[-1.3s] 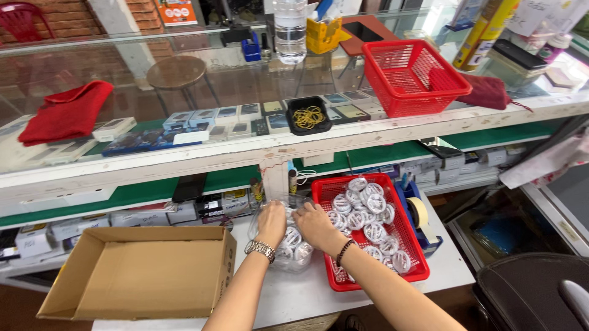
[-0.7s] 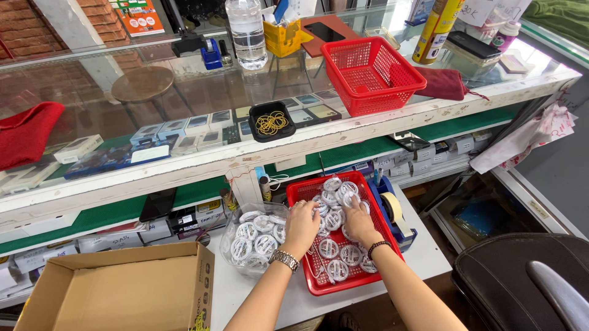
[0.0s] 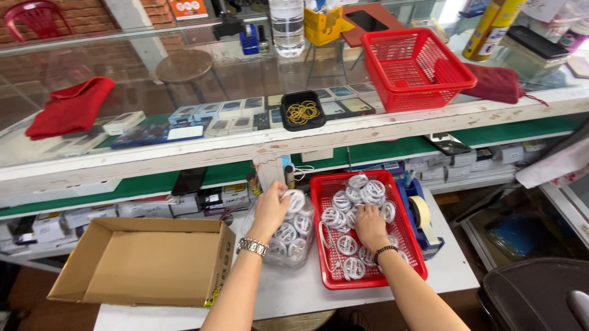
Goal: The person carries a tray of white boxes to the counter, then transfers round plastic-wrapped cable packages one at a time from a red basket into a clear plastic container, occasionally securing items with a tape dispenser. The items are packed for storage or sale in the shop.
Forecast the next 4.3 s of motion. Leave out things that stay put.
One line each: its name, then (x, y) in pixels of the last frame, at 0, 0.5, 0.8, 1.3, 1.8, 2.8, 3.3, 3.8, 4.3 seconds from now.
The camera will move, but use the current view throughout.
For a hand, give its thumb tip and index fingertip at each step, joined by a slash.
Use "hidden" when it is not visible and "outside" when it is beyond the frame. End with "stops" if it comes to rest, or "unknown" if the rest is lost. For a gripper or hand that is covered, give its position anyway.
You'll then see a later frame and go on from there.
round wrapped white cable package: (294, 200) (273, 211) hidden hidden hidden hidden hidden hidden hidden
round wrapped white cable package: (362, 215) (312, 181) (280, 209) (285, 210) (284, 209) hidden hidden hidden hidden
round wrapped white cable package: hidden hidden (363, 212) (363, 212) (364, 213) (264, 219) (277, 223) hidden hidden
round wrapped white cable package: hidden hidden (372, 230) (372, 230) (372, 230) (372, 230) (372, 230) (370, 229) (294, 212)
left hand: (289, 195)/(284, 188) (269, 209)/(272, 197) (271, 230)/(270, 211) (282, 225)/(279, 224) (299, 222)/(296, 210) (263, 225)/(263, 217) (269, 223)/(271, 221) (313, 209)/(311, 209) (272, 201)/(274, 199)
right hand: (358, 220)/(359, 204) (322, 178)/(322, 170) (290, 212)/(286, 201) (287, 219)/(280, 203) (360, 219)/(359, 210) (273, 231)/(271, 222) (276, 229)/(280, 228) (370, 232)/(370, 217) (298, 208)/(296, 199)

